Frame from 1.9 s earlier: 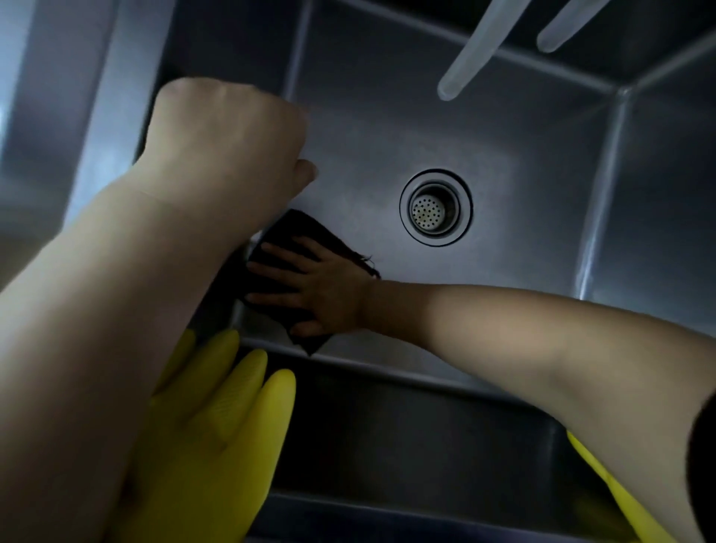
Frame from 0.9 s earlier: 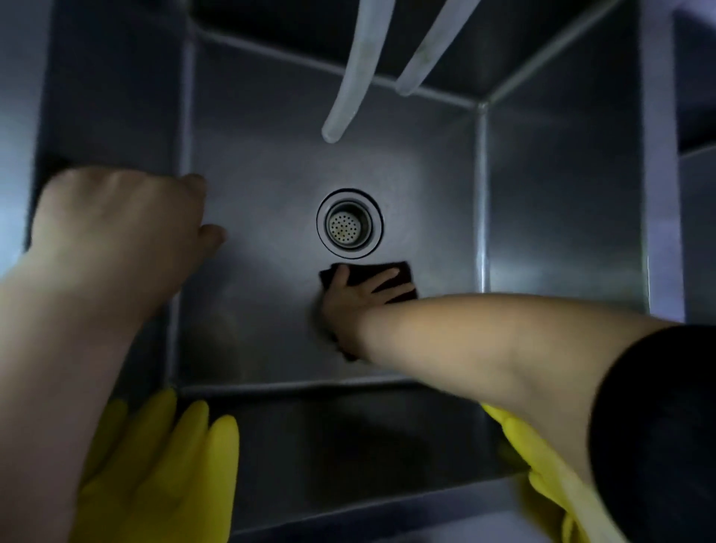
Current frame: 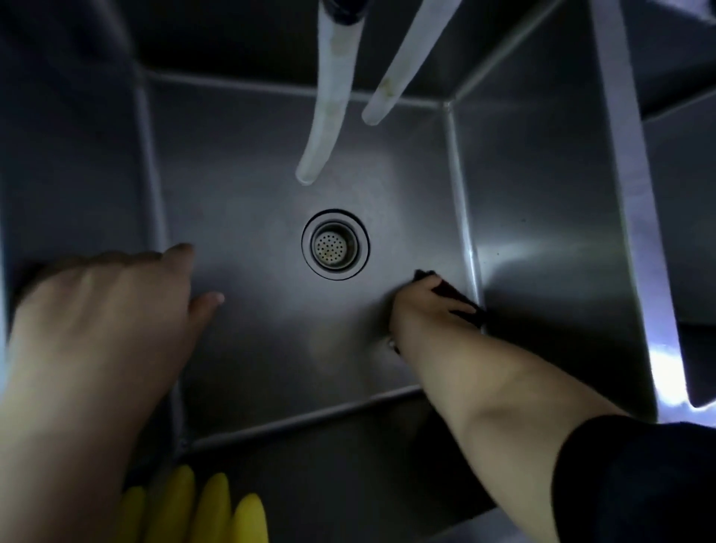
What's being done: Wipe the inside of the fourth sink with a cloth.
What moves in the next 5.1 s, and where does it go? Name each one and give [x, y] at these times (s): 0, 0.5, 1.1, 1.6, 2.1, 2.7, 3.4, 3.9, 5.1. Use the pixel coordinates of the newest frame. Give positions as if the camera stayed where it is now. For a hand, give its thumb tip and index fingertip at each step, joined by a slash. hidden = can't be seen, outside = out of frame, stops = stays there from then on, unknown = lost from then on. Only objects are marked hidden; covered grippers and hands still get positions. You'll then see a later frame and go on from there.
dark brown cloth: [445, 302] [379, 221] [448, 178] [416, 244] [329, 239] [343, 239] [349, 233] [351, 229] [358, 236]
left hand: [205, 303]/[168, 272] [208, 301]/[161, 278] [211, 279]/[189, 238] [263, 270]/[252, 244] [305, 295]/[321, 243] [300, 298]/[321, 244] [298, 291]/[317, 242] [297, 295]/[319, 248] [296, 288]/[315, 236]
right hand: [430, 275]/[466, 309] [344, 241]/[352, 199] [440, 209]/[445, 166] [432, 258]/[416, 230] [333, 257]/[313, 229] [336, 253]/[322, 246] [338, 262]/[321, 245] [333, 265]/[332, 259] [326, 260]/[316, 250]

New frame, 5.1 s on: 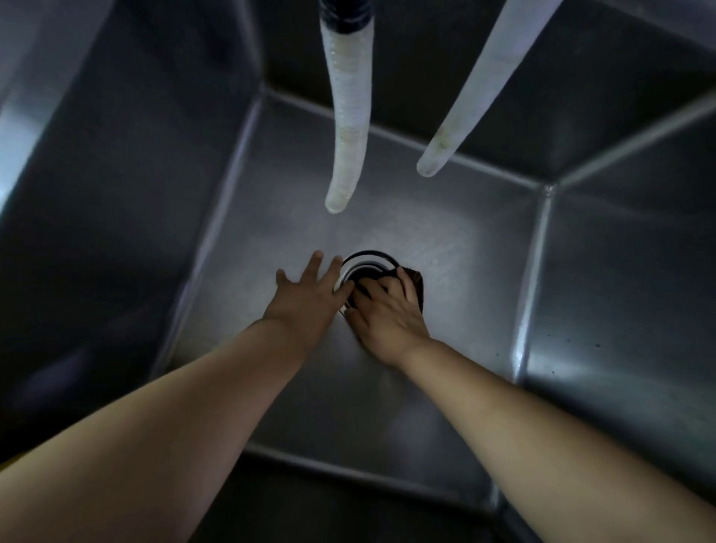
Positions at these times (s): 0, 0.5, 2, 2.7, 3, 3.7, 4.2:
dark brown cloth: [392, 289] [390, 281] [365, 199] [467, 304] [361, 377] [355, 143] [255, 348]
left hand: [310, 316]/[350, 272] [307, 319]/[353, 283] [304, 321]/[335, 254] [276, 311]/[267, 263] [208, 330]/[203, 279] [213, 301]/[210, 262] [204, 304]/[199, 276]
right hand: [348, 300]/[346, 287] [351, 299]/[355, 298] [353, 229]/[346, 188] [437, 333]/[446, 293] [368, 416]/[341, 378] [332, 166]/[340, 126] [245, 391]/[222, 355]

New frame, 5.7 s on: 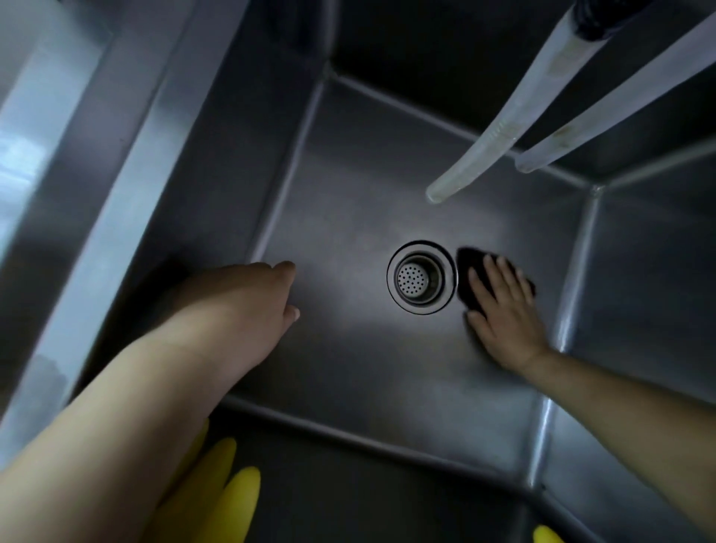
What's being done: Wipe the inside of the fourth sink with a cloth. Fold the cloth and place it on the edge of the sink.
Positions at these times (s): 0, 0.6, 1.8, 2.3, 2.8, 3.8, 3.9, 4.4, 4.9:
dark brown cloth: [490, 282] [319, 235] [443, 381] [550, 214] [543, 319] [666, 425] [679, 461] hidden hidden
left hand: [302, 295]/[289, 267] [305, 292]/[296, 260] [310, 302]/[305, 250] [312, 300]/[306, 255] [311, 302]/[304, 258] [411, 359]/[417, 271] [532, 430]/[493, 311] unknown
right hand: [470, 307]/[474, 270] [312, 272]/[300, 232] [442, 424]/[425, 379] [532, 229]/[550, 197] [554, 346]/[558, 309] [694, 426]/[669, 362] [693, 462]/[681, 374] unknown

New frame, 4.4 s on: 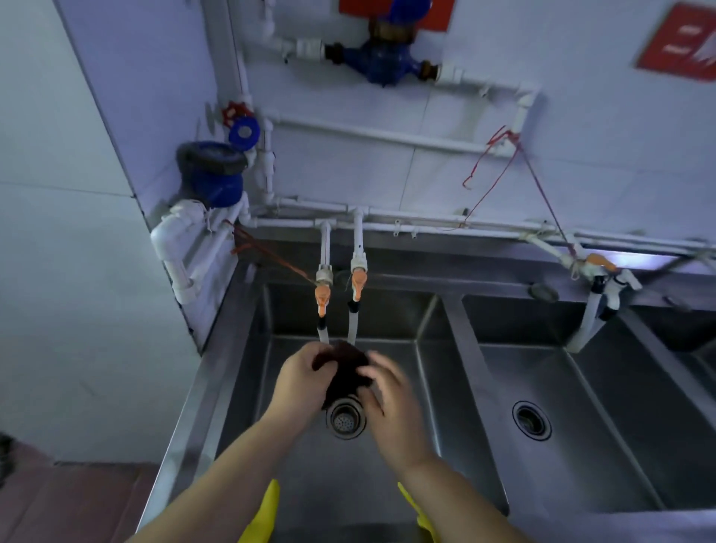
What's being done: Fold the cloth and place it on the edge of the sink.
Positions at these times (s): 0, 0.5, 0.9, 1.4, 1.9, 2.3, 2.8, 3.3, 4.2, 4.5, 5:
dark brown cloth: [343, 372] [392, 380] [584, 439] outside outside outside outside outside outside outside outside
left hand: [330, 362]/[340, 353] [379, 360]/[398, 351] [535, 435]/[544, 438] outside outside outside outside outside outside outside outside
right hand: [360, 389]/[357, 366] [396, 360]/[396, 359] [608, 405]/[599, 413] outside outside outside outside outside outside outside outside

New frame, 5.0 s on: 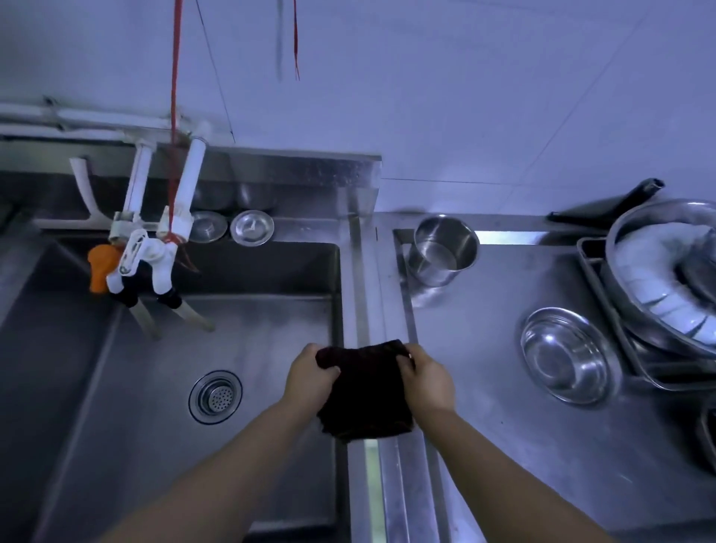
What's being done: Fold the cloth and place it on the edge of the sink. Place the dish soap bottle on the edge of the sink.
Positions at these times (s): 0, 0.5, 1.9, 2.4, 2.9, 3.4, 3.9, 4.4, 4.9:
dark brown cloth: [365, 391] [367, 362] [353, 377] stops
white soap bottle with pink pump: outside outside outside outside outside outside [198, 425] [300, 250] [300, 211]
left hand: [331, 371]/[333, 361] [342, 359]/[312, 348] outside outside outside outside outside [157, 316]/[173, 306] [184, 293]/[197, 286]
right hand: [405, 355]/[400, 355] [405, 341]/[410, 332] outside outside outside outside [111, 408]/[131, 399] [286, 224]/[293, 219] [285, 172]/[295, 170]

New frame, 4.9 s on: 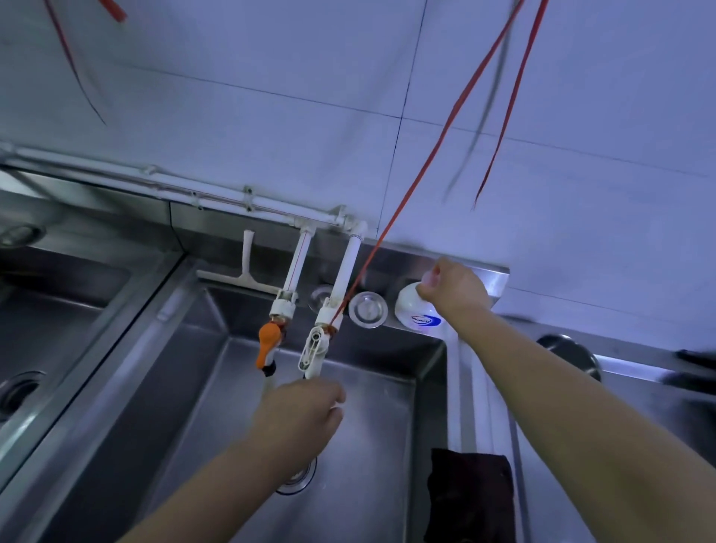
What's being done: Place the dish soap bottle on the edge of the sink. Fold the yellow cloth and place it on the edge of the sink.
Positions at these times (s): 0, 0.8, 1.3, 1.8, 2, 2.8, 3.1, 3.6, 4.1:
left hand: [342, 395]/[348, 386] [200, 401]/[214, 386] outside outside outside outside outside outside outside
right hand: [428, 281]/[435, 279] [284, 323]/[279, 330] outside outside outside outside outside outside outside

